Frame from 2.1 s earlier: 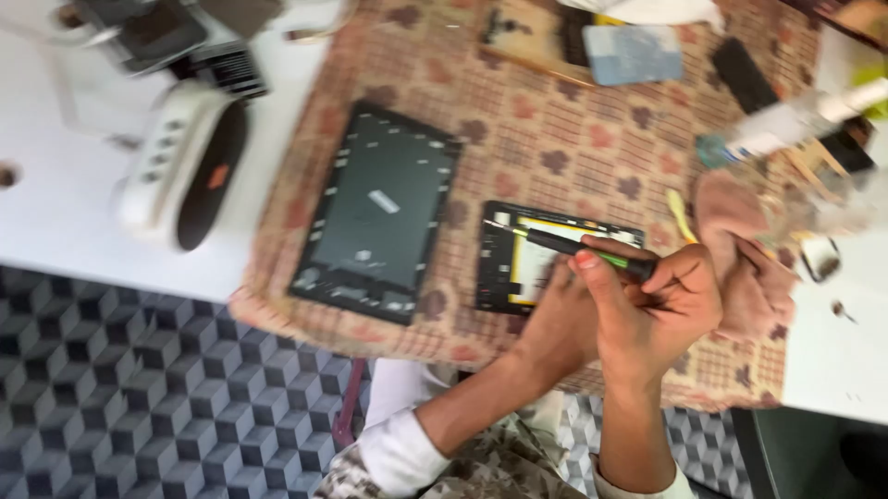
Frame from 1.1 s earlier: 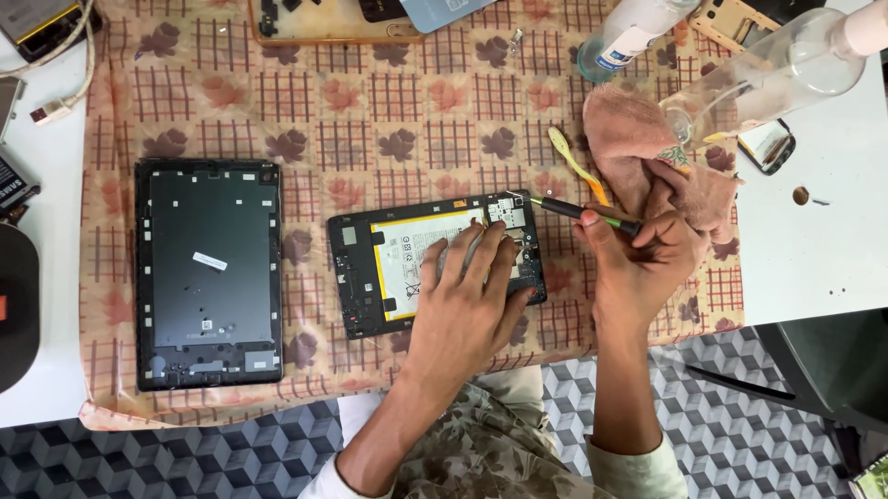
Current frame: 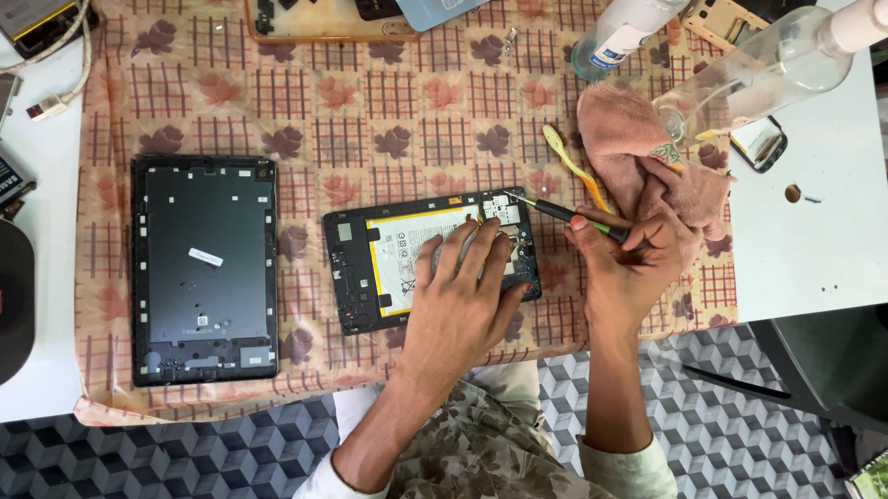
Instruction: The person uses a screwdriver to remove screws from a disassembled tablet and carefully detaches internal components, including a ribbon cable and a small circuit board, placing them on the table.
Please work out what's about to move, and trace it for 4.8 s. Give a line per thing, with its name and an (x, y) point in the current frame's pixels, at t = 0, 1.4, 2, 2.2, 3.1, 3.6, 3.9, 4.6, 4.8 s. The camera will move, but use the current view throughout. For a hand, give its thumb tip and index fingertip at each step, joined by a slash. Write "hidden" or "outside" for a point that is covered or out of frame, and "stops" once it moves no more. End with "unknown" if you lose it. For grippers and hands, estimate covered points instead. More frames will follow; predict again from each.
black and green precision screwdriver: (569, 215) (561, 238) (568, 237) (566, 231) (564, 227) (565, 224) (546, 191) (522, 174) (520, 163)
right hand: (587, 222)/(624, 245) (577, 245)/(617, 268) (580, 244)/(624, 264) (580, 238)/(629, 250) (578, 234)/(630, 242) (577, 224)/(627, 236) (558, 186)/(604, 160) (509, 181)/(549, 142) (504, 187)/(542, 142)

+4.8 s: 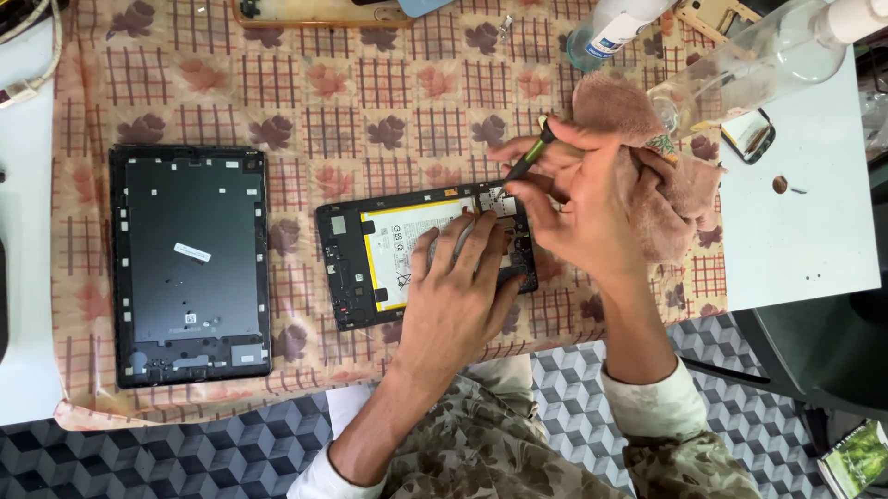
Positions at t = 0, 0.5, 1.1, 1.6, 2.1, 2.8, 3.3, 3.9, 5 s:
black and green precision screwdriver: (526, 162) (520, 171) (534, 162) (525, 189) (524, 161) (542, 159) (518, 164) (539, 168) (529, 168)
left hand: (520, 282)/(494, 230) (517, 285)/(497, 232) (521, 287)/(503, 241) (523, 297)/(507, 252) (532, 300)/(513, 253) (527, 287)/(500, 238) (524, 282)/(496, 224) (524, 281)/(477, 208) (513, 277)/(471, 203)
right hand: (509, 187)/(549, 140) (499, 196)/(554, 157) (503, 187)/(567, 140) (503, 205)/(539, 152) (502, 185)/(552, 126) (542, 181)/(569, 122) (509, 189)/(552, 150) (514, 180)/(585, 132) (523, 197)/(561, 152)

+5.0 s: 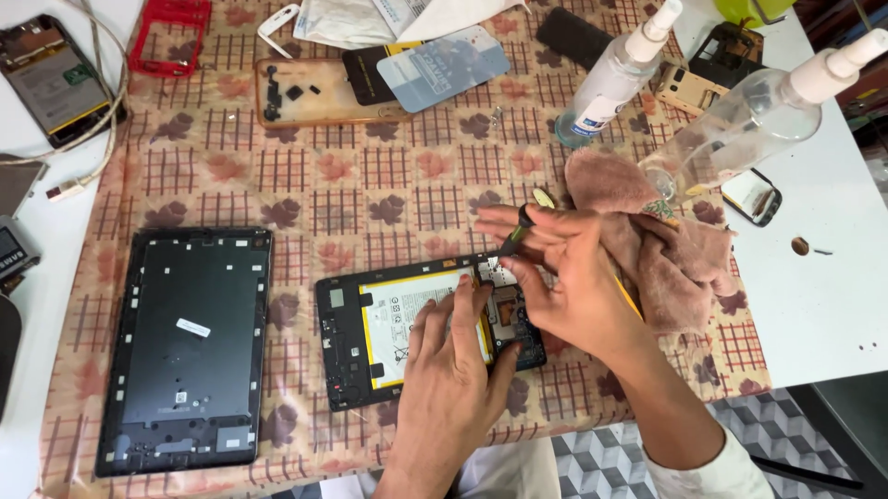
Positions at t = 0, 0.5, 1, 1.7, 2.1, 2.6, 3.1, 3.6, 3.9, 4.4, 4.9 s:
black and green precision screwdriver: (512, 243) (535, 225) (532, 233) (510, 239) (500, 239) (197, 353) (204, 359) (210, 351) (311, 309) (592, 248) (589, 256)
left hand: (514, 352)/(461, 278) (512, 351)/(476, 285) (508, 352)/(492, 299) (523, 358)/(495, 305) (514, 350)/(498, 301) (530, 339)/(529, 306) (544, 338)/(542, 304) (543, 341)/(541, 311) (523, 359)/(521, 323) (511, 369)/(512, 319) (520, 358)/(517, 326)
right hand: (512, 270)/(538, 226) (513, 243)/(567, 186) (528, 244)/(565, 205) (505, 256)/(530, 208) (491, 263)/(509, 205) (218, 354)/(213, 316) (227, 355)/(223, 325) (226, 345)/(228, 308) (323, 305)/(356, 260) (598, 251)/(672, 245) (596, 263)/(662, 258)

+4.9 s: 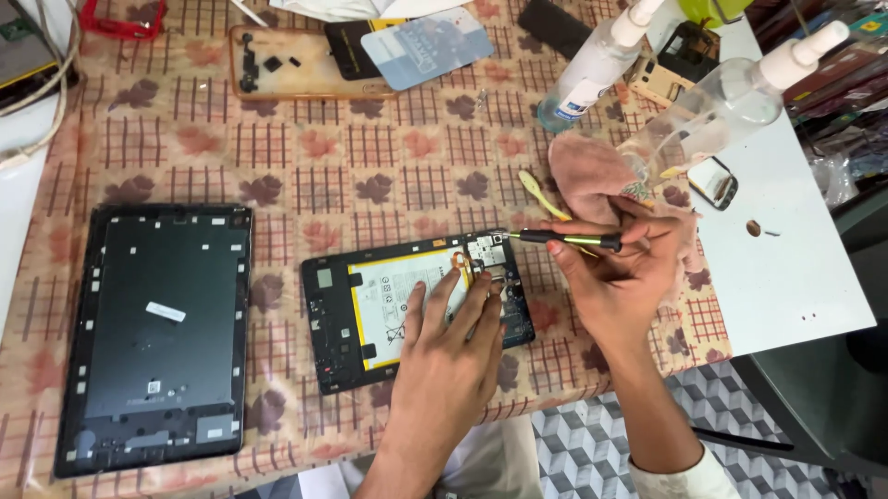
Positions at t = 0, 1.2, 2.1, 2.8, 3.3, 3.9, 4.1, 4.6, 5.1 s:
black and green precision screwdriver: (558, 237) (549, 243) (543, 280) (543, 266) (545, 260) (503, 202) (492, 206) (498, 209) (500, 213)
right hand: (564, 243)/(623, 237) (553, 250)/(611, 250) (536, 279)/(587, 285) (540, 274)/(594, 273) (545, 270)/(595, 274) (503, 216)/(529, 169) (489, 222)/(508, 171) (479, 234)/(521, 186) (488, 237)/(522, 182)

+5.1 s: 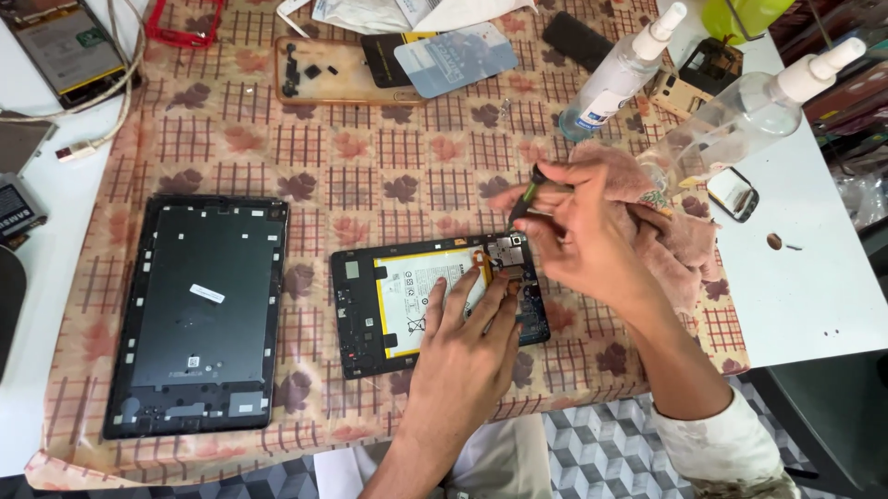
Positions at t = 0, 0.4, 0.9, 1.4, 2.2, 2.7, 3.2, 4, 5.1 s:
black and green precision screwdriver: (523, 202) (535, 191) (526, 193) (522, 197) (516, 187) (511, 189) (521, 191) (287, 407) (236, 416)
left hand: (513, 330)/(510, 294) (514, 329)/(509, 299) (518, 330)/(511, 296) (518, 325)/(509, 291) (515, 325)/(508, 291) (516, 325)/(508, 293) (514, 326)/(506, 300) (514, 316)/(507, 296) (519, 310)/(510, 310)
right hand: (511, 225)/(545, 173) (528, 211)/(566, 156) (520, 216)/(560, 170) (523, 217)/(553, 172) (511, 209)/(543, 161) (505, 215)/(536, 164) (521, 217)/(549, 170) (320, 431)/(258, 420) (305, 433)/(225, 424)

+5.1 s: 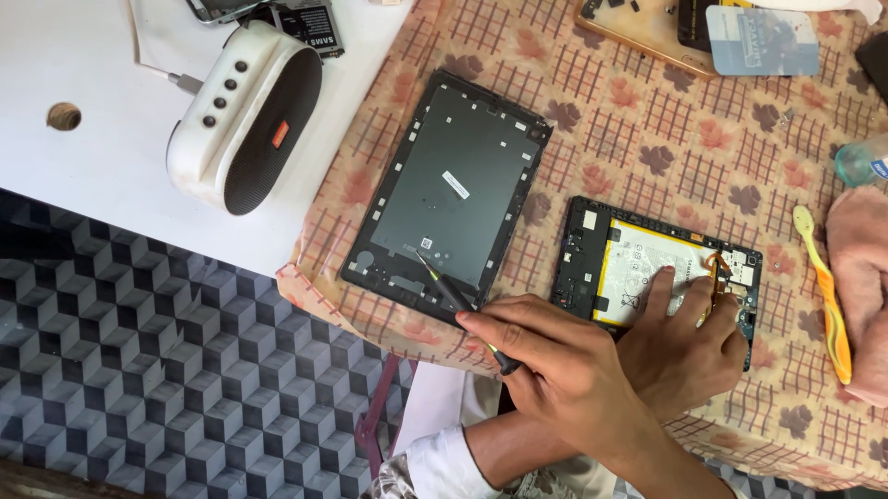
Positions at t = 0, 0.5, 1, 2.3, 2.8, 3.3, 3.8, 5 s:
black and green precision screwdriver: (466, 310) (481, 320) (837, 377) (819, 345) (818, 346) (809, 365) (787, 377) (789, 388)
left hand: (725, 340)/(711, 335) (720, 336)/(705, 337) (699, 366)/(699, 340) (712, 364)/(714, 340) (710, 367)/(712, 346) (737, 348)/(754, 315) (751, 372)/(750, 345) (730, 372)/(731, 360)
right hand: (509, 354)/(470, 314) (492, 348)/(486, 315) (880, 418)/outside (862, 359)/(835, 350) (860, 358)/(834, 351) (859, 372)/(831, 365) (847, 389)/(824, 379) (844, 400)/(821, 392)

